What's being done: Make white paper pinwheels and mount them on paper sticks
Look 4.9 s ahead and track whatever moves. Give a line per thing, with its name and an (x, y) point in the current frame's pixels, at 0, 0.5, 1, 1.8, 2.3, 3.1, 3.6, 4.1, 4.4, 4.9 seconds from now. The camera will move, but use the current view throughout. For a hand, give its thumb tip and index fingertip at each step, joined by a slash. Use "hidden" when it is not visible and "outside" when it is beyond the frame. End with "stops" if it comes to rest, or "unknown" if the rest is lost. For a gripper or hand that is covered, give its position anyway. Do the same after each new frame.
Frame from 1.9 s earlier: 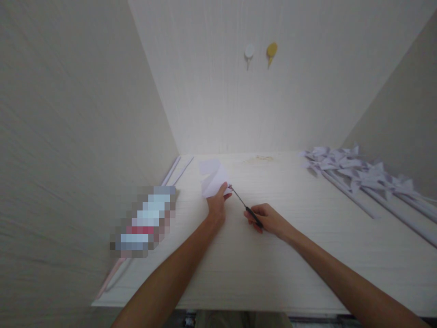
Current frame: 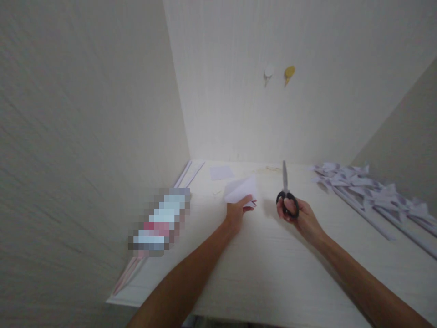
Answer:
black-handled scissors: (286, 191) (261, 165) (254, 170) (257, 170) stops
white paper square with diagonal cuts: (240, 191) (258, 202) (252, 196) (248, 194) (256, 197) (252, 197) (251, 196) (256, 198) (258, 199) (259, 195)
left hand: (252, 196)/(250, 192) (266, 209)/(265, 206) (260, 202)/(258, 201) (259, 200)/(255, 198) (268, 207)/(266, 212) (265, 205)/(258, 204) (262, 204)/(257, 203) (268, 207)/(263, 208) (270, 209)/(264, 209) (255, 195)/(254, 196)
right hand: (283, 199)/(279, 207) (263, 169)/(264, 169) (257, 172)/(258, 171) (273, 183)/(273, 190) (270, 207)/(267, 216) (266, 215)/(264, 215) (269, 215)/(266, 213) (265, 213)/(268, 219) (268, 214)/(274, 223) (272, 207)/(274, 212)

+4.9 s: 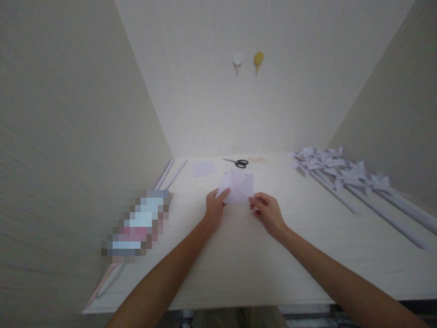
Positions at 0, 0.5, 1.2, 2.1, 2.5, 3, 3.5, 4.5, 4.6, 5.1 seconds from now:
left hand: (231, 188)/(232, 188) (239, 192)/(241, 195) (246, 202)/(244, 198) unknown
right hand: (248, 198)/(251, 202) (256, 192)/(258, 197) (262, 189)/(263, 192) (243, 206)/(242, 210) (240, 210)/(240, 212) (240, 208)/(245, 213) (241, 206)/(246, 212) (256, 191)/(258, 193) (256, 190)/(259, 194) (241, 205)/(245, 212)

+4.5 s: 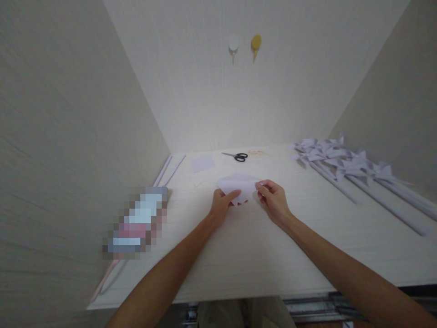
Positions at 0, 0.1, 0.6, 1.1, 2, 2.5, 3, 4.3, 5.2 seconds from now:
white paper square with diagonal cuts: (239, 189) (239, 189) (235, 186) (234, 185) (233, 183) (237, 183) (242, 185) (236, 178) (235, 178)
left hand: (242, 190)/(242, 189) (245, 193)/(243, 188) (241, 190)/(237, 184) (239, 188)/(236, 185) (239, 187)/(236, 182) (242, 190)/(238, 182) (233, 184)/(234, 185) (243, 191)/(242, 191) (243, 191)/(242, 188)
right hand: (256, 184)/(258, 187) (256, 183)/(259, 187) (241, 199)/(245, 206) (242, 202)/(244, 205) (242, 198)/(244, 203) (242, 201)/(245, 205) (244, 198)/(245, 201) (241, 200)/(244, 204) (241, 202)/(242, 202)

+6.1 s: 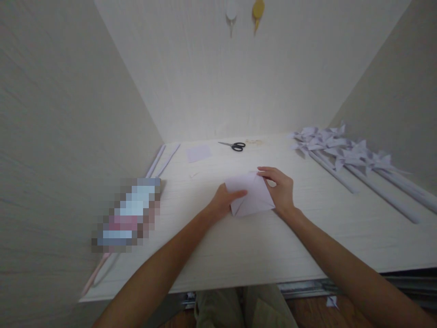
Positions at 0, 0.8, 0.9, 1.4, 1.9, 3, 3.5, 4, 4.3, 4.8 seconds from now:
white paper square with diagonal cuts: (249, 194) (245, 186) (245, 186) (239, 183) (238, 184) (240, 183) (237, 181) stops
left hand: (249, 191)/(247, 183) (241, 185)/(241, 184) (241, 184)/(242, 186) (239, 180)/(240, 181) (242, 185)/(239, 184) (242, 184)/(240, 184) (236, 181)/(233, 179) stops
right hand: (261, 177)/(256, 176) (255, 175)/(255, 175) (257, 174)/(255, 175) (255, 185)/(245, 181) (250, 188)/(241, 185) (247, 181)/(248, 184) (254, 173)/(251, 177) (250, 186)/(244, 184) (249, 192)/(244, 190) (248, 198)/(248, 195)

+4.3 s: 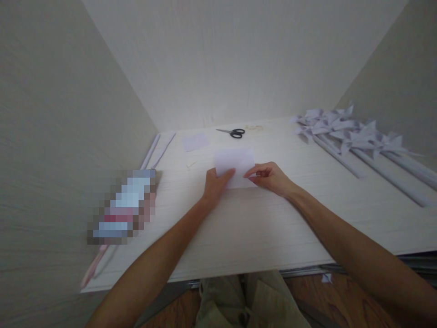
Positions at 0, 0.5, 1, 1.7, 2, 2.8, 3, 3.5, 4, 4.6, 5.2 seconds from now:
white paper square with diagonal cuts: (235, 169) (235, 168) (235, 169) (238, 169) (239, 171) (234, 165) (236, 163) (237, 165) (241, 169) (247, 185) (246, 182)
left hand: (235, 168)/(234, 167) (234, 168)/(233, 166) (235, 169)/(234, 168) (239, 171)/(239, 174) (240, 173)/(240, 178) (236, 168)/(235, 168) (236, 166)/(235, 164) (237, 167)/(235, 164) (239, 167)/(238, 164) (248, 185)/(247, 177) (246, 180)/(244, 173)
right hand: (249, 180)/(244, 178) (249, 186)/(248, 183) (248, 185)/(248, 181) (245, 177)/(247, 180) (243, 179)/(247, 181) (243, 173)/(251, 163) (242, 172)/(245, 165) (243, 172)/(241, 167) (246, 169)/(249, 169) (250, 186)/(253, 183) (249, 179)/(251, 179)

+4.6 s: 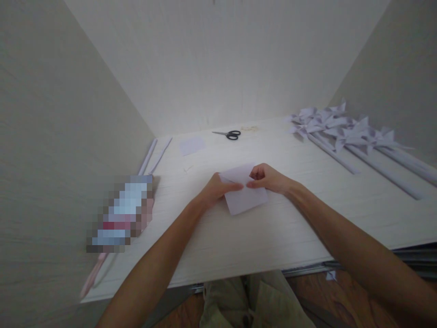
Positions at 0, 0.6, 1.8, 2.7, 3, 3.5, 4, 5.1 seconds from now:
white paper square with diagonal cuts: (243, 187) (242, 183) (227, 173) (231, 176) (231, 175) (231, 175) (231, 174) (233, 169)
left hand: (244, 187)/(243, 178) (242, 182)/(240, 175) (229, 170)/(227, 166) (235, 175)/(233, 175) (235, 175)/(234, 175) (235, 176)/(234, 176) (236, 176)/(234, 176) (235, 170)/(233, 168)
right hand: (246, 187)/(249, 184) (244, 181)/(247, 180) (247, 178)/(237, 166) (240, 183)/(242, 182) (241, 178)/(241, 180) (240, 176)/(242, 179) (241, 176)/(242, 179) (241, 171)/(248, 166)

